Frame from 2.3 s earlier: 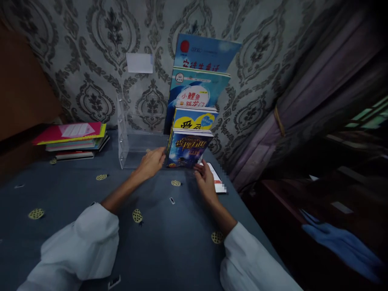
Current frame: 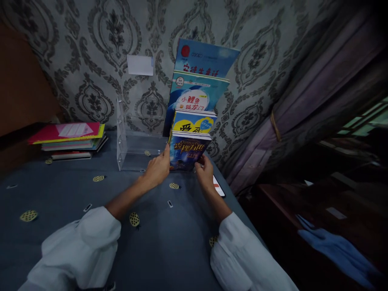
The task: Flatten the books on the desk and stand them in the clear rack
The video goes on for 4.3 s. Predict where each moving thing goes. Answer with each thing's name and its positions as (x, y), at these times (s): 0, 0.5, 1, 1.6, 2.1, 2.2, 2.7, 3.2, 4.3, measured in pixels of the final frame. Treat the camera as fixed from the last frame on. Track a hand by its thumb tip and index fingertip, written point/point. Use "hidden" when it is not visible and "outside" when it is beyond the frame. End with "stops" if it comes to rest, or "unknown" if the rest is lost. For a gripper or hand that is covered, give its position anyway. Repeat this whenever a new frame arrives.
pink picture puzzle book: (67, 132) (67, 132) (67, 132) (67, 132) (67, 131) (67, 131) (61, 134) (60, 139) (81, 199)
left hand: (168, 161)/(169, 143) (168, 162)/(169, 142) (169, 160)/(169, 139) (124, 140)/(129, 135) (96, 139)/(87, 130) (95, 142)/(86, 132) (88, 141)/(82, 139) (76, 148)/(76, 142) (66, 226)/(87, 205)
right hand: (195, 163)/(197, 151) (196, 162)/(197, 151) (199, 152)/(200, 138) (204, 162)/(211, 150) (186, 186)/(182, 176) (185, 188)/(180, 178) (183, 189)/(177, 183) (183, 190)/(176, 184) (181, 193)/(172, 189)

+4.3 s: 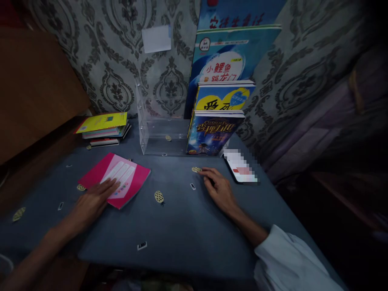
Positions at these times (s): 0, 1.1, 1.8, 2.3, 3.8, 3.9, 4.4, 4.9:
pink picture puzzle book: (116, 179) (199, 194) (200, 191) (202, 192) (206, 192) (205, 191) (202, 191) (202, 217)
left hand: (108, 197)/(120, 184) (172, 195)/(196, 195) (174, 202)/(188, 178) (176, 173)/(177, 163) (216, 222)/(230, 215) (204, 206)/(215, 195) (178, 209)/(188, 185) (170, 282)/(190, 227)
right hand: (205, 177)/(195, 174) (181, 179)/(173, 170) (200, 171)/(200, 160) (203, 169)/(200, 160) (205, 163)/(201, 157) (205, 164)/(200, 158) (203, 170)/(201, 158) (204, 185)/(198, 175)

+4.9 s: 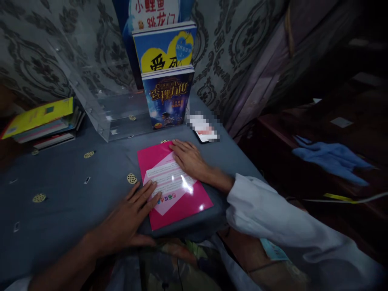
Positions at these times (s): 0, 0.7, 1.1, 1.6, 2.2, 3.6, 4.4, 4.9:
pink picture puzzle book: (171, 182) (175, 182) (161, 147) (166, 166) (166, 161) (166, 162) (164, 161) (163, 160)
left hand: (156, 243)/(163, 194) (130, 193)/(142, 171) (130, 146)/(131, 135) (143, 161)/(143, 153) (148, 150)/(148, 141) (149, 149)/(149, 140) (172, 149)/(179, 143) (179, 168)/(191, 163)
right hand: (173, 154)/(168, 146) (198, 188)/(186, 168) (188, 153)/(182, 151) (181, 158)/(182, 157) (181, 153)/(181, 152) (172, 129)/(166, 126) (172, 124)/(165, 125) (171, 125)/(165, 125)

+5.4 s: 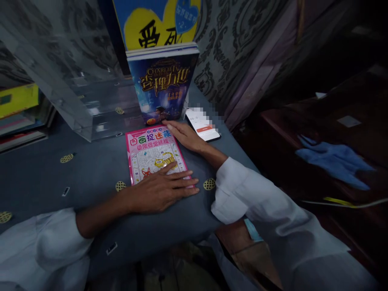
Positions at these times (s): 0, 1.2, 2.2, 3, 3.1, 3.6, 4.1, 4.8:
pink picture puzzle book: (158, 162) (158, 162) (156, 164) (140, 179) (129, 186) (120, 187) stops
left hand: (181, 197)/(198, 193) (133, 148)/(136, 136) (133, 149)/(136, 137) (129, 148)/(134, 140) (131, 149)/(134, 141) (160, 170)/(156, 155) (158, 169)/(156, 164) (155, 167)/(155, 167)
right hand: (166, 126)/(158, 123) (134, 212)/(122, 195) (172, 180)/(163, 157) (162, 148)/(157, 139) (163, 150)/(156, 144) (166, 149)/(156, 146) (167, 147)/(157, 145) (172, 146)/(158, 144)

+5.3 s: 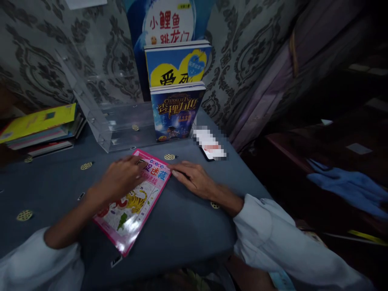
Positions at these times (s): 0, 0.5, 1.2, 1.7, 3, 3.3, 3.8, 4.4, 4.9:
pink picture puzzle book: (132, 198) (146, 188) (153, 178) stops
left hand: (148, 175)/(148, 169) (141, 166)/(140, 160) (142, 162)/(142, 155) (143, 162)/(144, 154) (171, 206)/(172, 200) (172, 207)/(172, 202) (173, 201)/(177, 192) (168, 158)/(169, 149) (137, 160)/(139, 152)
right hand: (172, 173)/(164, 170) (166, 163)/(161, 158) (166, 156)/(161, 148) (169, 166)/(163, 158) (191, 203)/(178, 197) (190, 205)/(177, 199) (190, 216)/(174, 206) stops

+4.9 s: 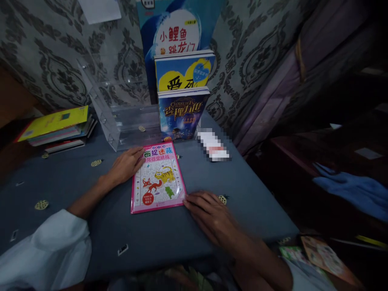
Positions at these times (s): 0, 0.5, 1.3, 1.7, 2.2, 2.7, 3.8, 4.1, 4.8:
pink picture puzzle book: (158, 175) (157, 175) (154, 177) (155, 177) (157, 173) (162, 180) (165, 168) (165, 169) (154, 171)
left hand: (143, 159)/(145, 151) (138, 205)/(144, 193) (136, 215)/(144, 203) (137, 210)/(145, 199) (139, 171)/(140, 160) (141, 171)/(143, 165) (130, 164)/(138, 150) (131, 166)/(139, 151) (125, 179)/(133, 160)
right hand: (194, 212)/(177, 202) (192, 213)/(178, 204) (150, 208)/(155, 179) (159, 187)/(165, 166) (161, 165)/(165, 151) (166, 167)/(167, 152) (200, 165)/(185, 155) (200, 167)/(185, 156) (190, 169)/(176, 157)

